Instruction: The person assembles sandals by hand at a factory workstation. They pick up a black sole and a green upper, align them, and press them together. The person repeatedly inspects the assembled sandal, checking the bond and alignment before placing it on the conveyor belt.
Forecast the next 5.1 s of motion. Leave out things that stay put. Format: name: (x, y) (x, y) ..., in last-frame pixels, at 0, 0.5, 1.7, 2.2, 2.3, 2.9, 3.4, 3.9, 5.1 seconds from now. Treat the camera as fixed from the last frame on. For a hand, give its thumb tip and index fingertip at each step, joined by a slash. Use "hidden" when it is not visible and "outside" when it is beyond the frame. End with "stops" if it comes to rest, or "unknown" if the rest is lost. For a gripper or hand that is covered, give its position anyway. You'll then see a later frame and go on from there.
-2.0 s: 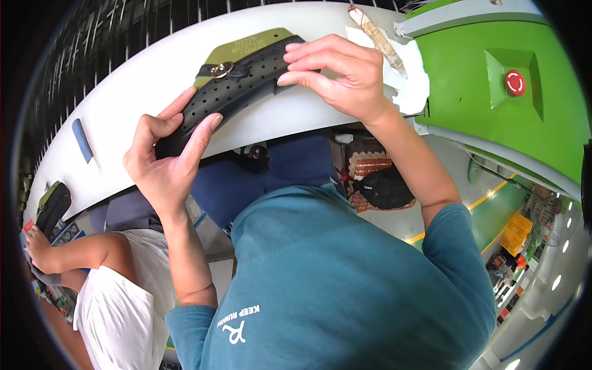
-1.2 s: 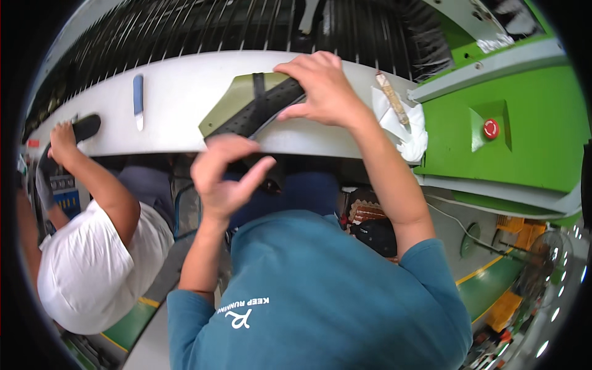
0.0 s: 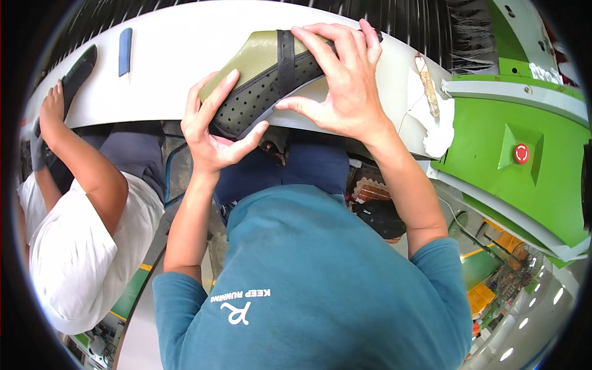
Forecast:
black perforated shoe with sole on green last: (273, 79) (285, 61) hidden hidden hidden hidden hidden hidden hidden
black shoe sole: hidden hidden hidden hidden hidden (395, 71) (283, 69) (352, 66) (447, 95)
left hand: (258, 121)/(238, 72) (257, 108)/(227, 61) unknown
right hand: (285, 108)/(295, 32) (327, 72)/(382, 30) (359, 53)/(365, 45) (363, 55)/(366, 51) (363, 53)/(366, 51) (462, 75)/(395, 16) (285, 123)/(352, 30) (364, 112)/(365, 76) (456, 130)/(471, 75)

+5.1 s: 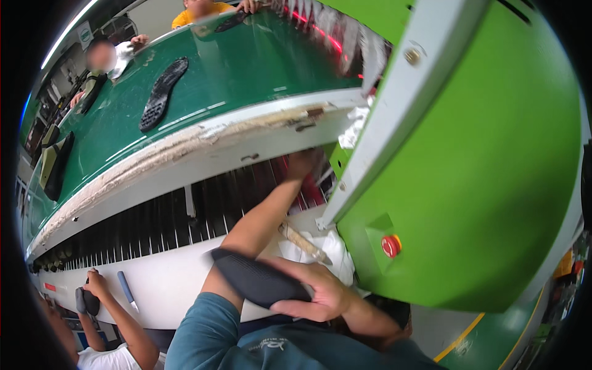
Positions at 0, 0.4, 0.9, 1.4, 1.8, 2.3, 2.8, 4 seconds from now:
black shoe sole: (264, 280) (230, 309) (284, 275) outside outside (247, 290) (272, 261) (239, 269)
black shoe upper on green last: hidden (281, 170) (192, 255) (179, 294) (184, 308) (150, 325) (242, 316) (205, 329)
left hand: (318, 146)/(313, 133) (278, 146)/(259, 135) (161, 244)/(153, 244) (191, 292)/(172, 275) (192, 300)/(169, 284) (157, 319)/(123, 297) (292, 359)/(300, 352) (211, 318)/(195, 293)
right hand: (275, 304)/(260, 259) (256, 342)/(225, 249) (282, 280)/(275, 257) unknown

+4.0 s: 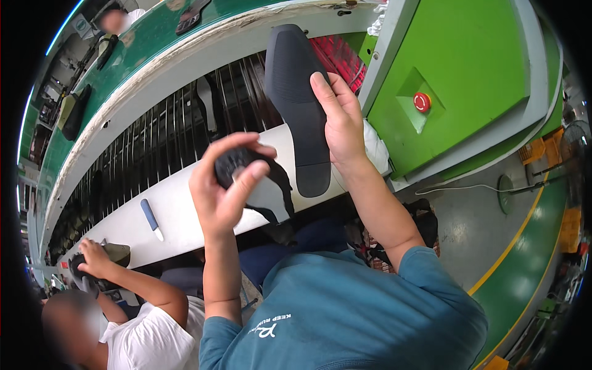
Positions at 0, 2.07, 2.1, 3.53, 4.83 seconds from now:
black shoe sole: (301, 106) (289, 167) stops
black shoe upper on green last: (256, 183) (256, 177) (258, 177) (271, 165) (257, 185)
knife with tape-wrapped handle: hidden (362, 79) (360, 79) (291, 46) (336, 142)
left hand: (266, 165)/(252, 137) (247, 159)/(254, 138) (250, 158)/(256, 137) (276, 150)/(271, 126) (256, 172)/(252, 148)
right hand: (318, 77)/(307, 77) (359, 96)/(351, 81) (361, 91)/(350, 75) (326, 44)/(261, 85) unknown

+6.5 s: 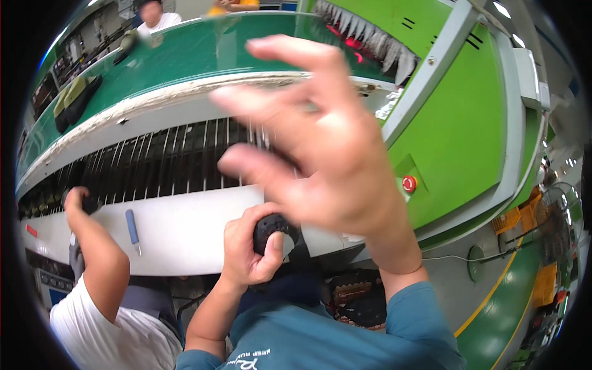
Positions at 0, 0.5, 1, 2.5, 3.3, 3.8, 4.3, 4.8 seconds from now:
black shoe upper on green last: (277, 237) (270, 236) (271, 224) (264, 247) (264, 252) (270, 252) stops
left hand: (283, 235)/(280, 213) (275, 229)/(274, 205) (281, 227)/(280, 205) (269, 252)/(260, 226) (279, 258)/(275, 229) (283, 254)/(278, 228) (282, 253)/(278, 227) (289, 255)/(283, 228)
right hand: (263, 159)/(259, 95) (398, 73)/(402, 39) (530, 87)/(506, 25) (424, 18)/outside unknown

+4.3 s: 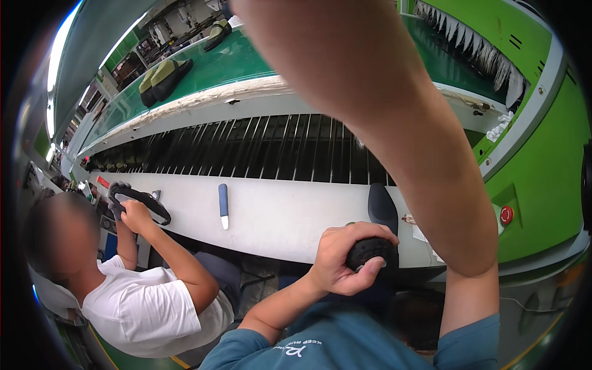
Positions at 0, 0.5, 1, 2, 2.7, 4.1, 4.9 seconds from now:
black shoe upper on green last: (371, 255) (374, 258) (371, 257) (382, 263) (383, 265) (379, 263) (373, 263)
left hand: (384, 260)/(385, 233) (390, 263)/(390, 236) (384, 262)/(386, 234) (372, 275)/(379, 242) (372, 281)/(379, 243) (393, 289)/(407, 275) (387, 286)/(402, 275)
right hand: outside/(250, 5) outside/(272, 10) (334, 146)/(280, 99) (371, 284)/(354, 233) (371, 288)/(357, 237) (375, 217)/(390, 189) (383, 201)/(389, 187)

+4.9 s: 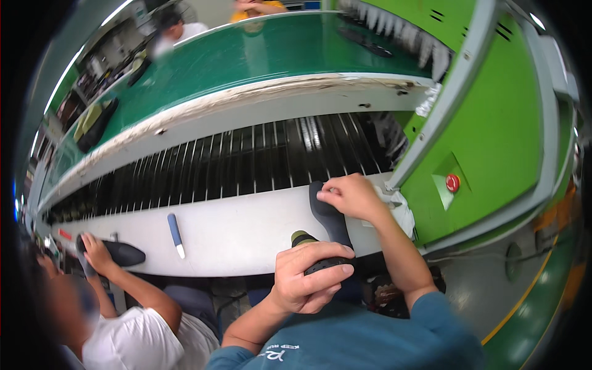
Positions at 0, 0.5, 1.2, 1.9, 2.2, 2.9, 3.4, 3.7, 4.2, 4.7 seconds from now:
black shoe sole: (329, 216) (329, 216) (329, 216) (330, 217) (330, 216) (435, 122) (338, 110) (417, 23) (479, 53) (461, 78)
black shoe upper on green last: (322, 259) (316, 244) (317, 254) (322, 261) (324, 259) (330, 258) (339, 261) stops
left hand: (342, 278)/(353, 265) (344, 261)/(355, 250) (340, 269)/(348, 259) (338, 286)/(344, 270) (339, 285)/(344, 268) (333, 285)/(339, 263) (345, 290)/(348, 270) (338, 288)/(342, 265) (331, 287)/(337, 265) (341, 287)/(346, 267)
right hand: (327, 197)/(331, 182) (309, 89)/(246, 136) (247, 142)/(256, 52) (323, 219)/(333, 190) (323, 215)/(331, 184) (384, 148)/(496, 60) (250, 50)/outside unknown

